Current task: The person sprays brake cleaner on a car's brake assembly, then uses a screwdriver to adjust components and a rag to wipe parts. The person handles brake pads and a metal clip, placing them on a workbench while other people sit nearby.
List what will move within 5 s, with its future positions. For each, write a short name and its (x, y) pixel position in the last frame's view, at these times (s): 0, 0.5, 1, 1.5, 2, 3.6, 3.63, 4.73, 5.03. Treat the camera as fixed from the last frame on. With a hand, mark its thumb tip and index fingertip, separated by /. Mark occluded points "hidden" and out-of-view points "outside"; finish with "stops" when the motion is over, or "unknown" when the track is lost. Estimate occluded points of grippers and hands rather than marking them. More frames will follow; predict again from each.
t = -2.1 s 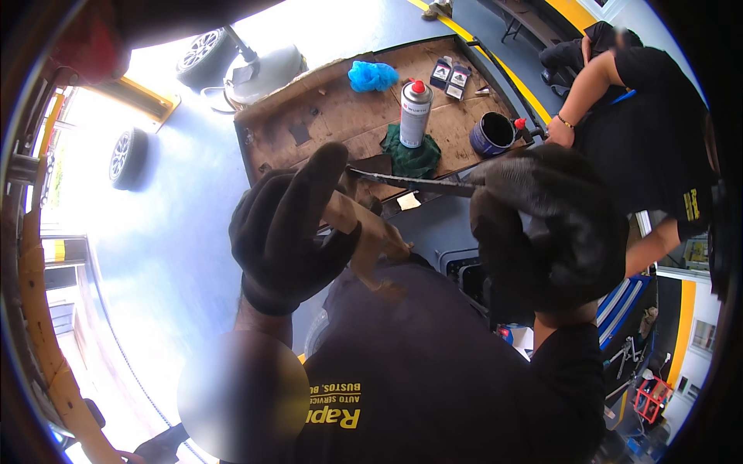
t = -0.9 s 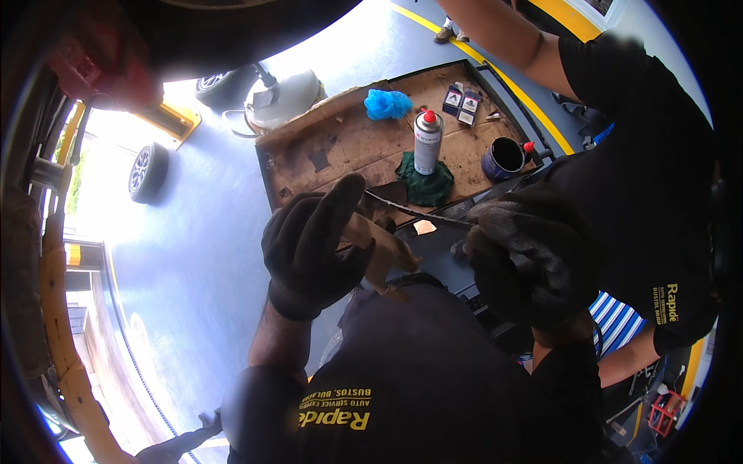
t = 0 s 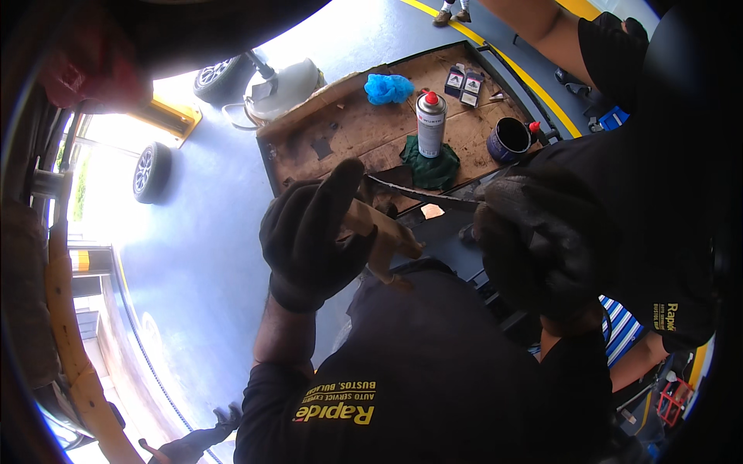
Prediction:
brake pad: (381, 234) (384, 235) (367, 250) (359, 244) (350, 247) (289, 189) (288, 182) (344, 188) (350, 215)
thin dark metal blade: (430, 197) (438, 197) (420, 224) (409, 216) (420, 210) (474, 174) (480, 167) (482, 173) (471, 179)
left hand: (360, 214)/(349, 156) (364, 213)/(355, 155) (357, 229)/(344, 182) (343, 224)/(330, 173) (341, 230)/(325, 175) (324, 197)/(293, 147) (322, 194)/(293, 143) (345, 209)/(365, 176) (352, 235)/(363, 198)
right hand: (483, 221)/(503, 186) (483, 222)/(508, 185) (465, 264)/(480, 220) (451, 257)/(469, 212) (482, 222)/(495, 205) (542, 190)/(547, 172) (539, 187)/(543, 170) (508, 214)/(512, 204) (517, 208)/(528, 203)

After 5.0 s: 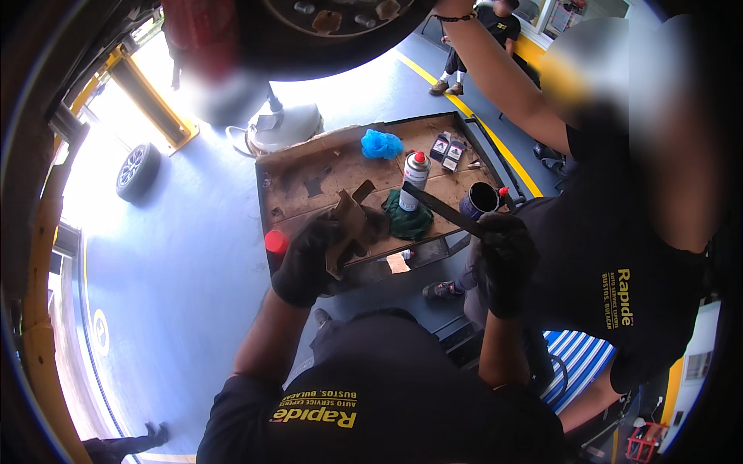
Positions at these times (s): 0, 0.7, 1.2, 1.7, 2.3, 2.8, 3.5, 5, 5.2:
brake pad: (349, 226) (357, 220) (352, 224) (357, 224) (355, 227) (350, 213) (312, 272) (361, 230) (357, 217)
thin dark metal blade: (448, 213) (425, 205) (407, 205) (386, 214) (392, 212) (413, 210) (492, 189) (494, 195) (491, 183)
left hand: (349, 242)/(362, 215) (328, 233)/(354, 226) (343, 231)/(366, 222) (357, 264)/(362, 229) (353, 254)/(364, 225) (340, 223)/(353, 222) (311, 276)/(322, 277) (353, 228)/(374, 224) (360, 220)/(373, 221)
right hand: (483, 238)/(492, 233) (471, 240)/(473, 228) (435, 267)/(433, 229) (408, 271)/(404, 252) (406, 277)/(403, 255) (430, 254)/(423, 241) (504, 176)/(505, 177) (514, 198)/(512, 194) (514, 195)/(513, 188)

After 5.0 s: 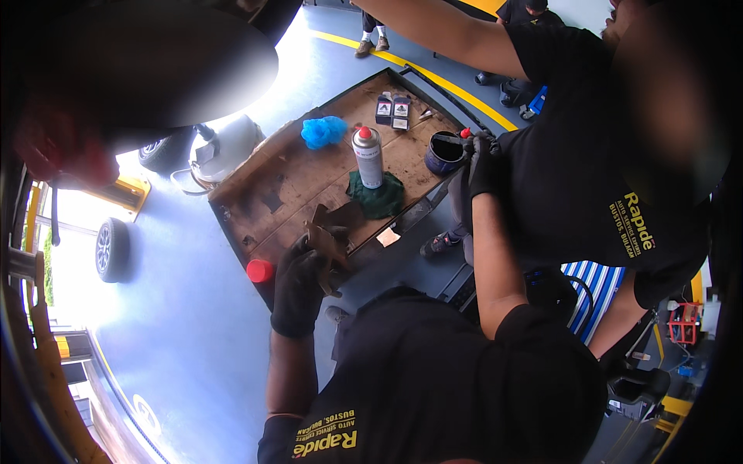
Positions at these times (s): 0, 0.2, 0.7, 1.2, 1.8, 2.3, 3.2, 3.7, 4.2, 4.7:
brake pad: (326, 246) (319, 231) (303, 263) (301, 276) (290, 290) (298, 285) (304, 285) (309, 263) (296, 291) (279, 288)
thin dark metal blade: (455, 140) (447, 131) (350, 205) (317, 250) (316, 263) (318, 262) (321, 267) (351, 256) (452, 147) (448, 143)
left hand: (317, 250)/(339, 232) (322, 235)/(337, 227) (295, 271)/(315, 253) (297, 291)/(309, 269) (258, 324)/(307, 266) (296, 307)/(303, 266) (305, 304)/(309, 272) (302, 284)/(304, 263) (286, 294)/(300, 278) (277, 297)/(285, 284)
right hand: (477, 137)/(473, 132) (476, 134)/(472, 128) (413, 186)/(395, 168) (371, 268)/(352, 266) (352, 319)/(334, 304) (365, 307)/(335, 309) (370, 312)/(339, 314) (378, 303)/(369, 287) (451, 136)/(452, 138) (440, 142)/(450, 131)

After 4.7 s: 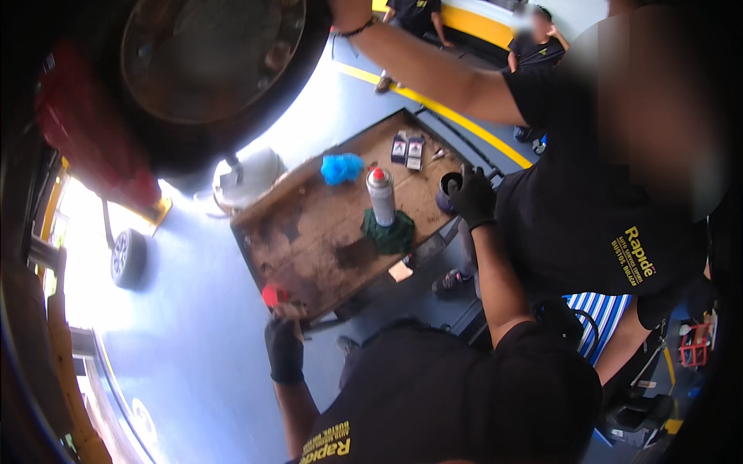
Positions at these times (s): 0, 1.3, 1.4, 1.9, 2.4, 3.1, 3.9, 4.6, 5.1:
brake pad: (290, 316) (200, 274) (182, 269) (55, 188) (65, 147) (69, 137) (67, 133) stops
left hand: (288, 324)/(297, 312) (223, 284)/(198, 256) (202, 281)/(170, 251) (76, 186)/(44, 157) (79, 150)/(57, 118) (80, 144)/(61, 116) (78, 149)/(66, 129) (83, 147)/(69, 129) (83, 143)/(69, 124)
right hand: (450, 183)/(460, 172) (212, 308)/(209, 282) (211, 302)/(204, 275) (112, 102)/(99, 42) unknown

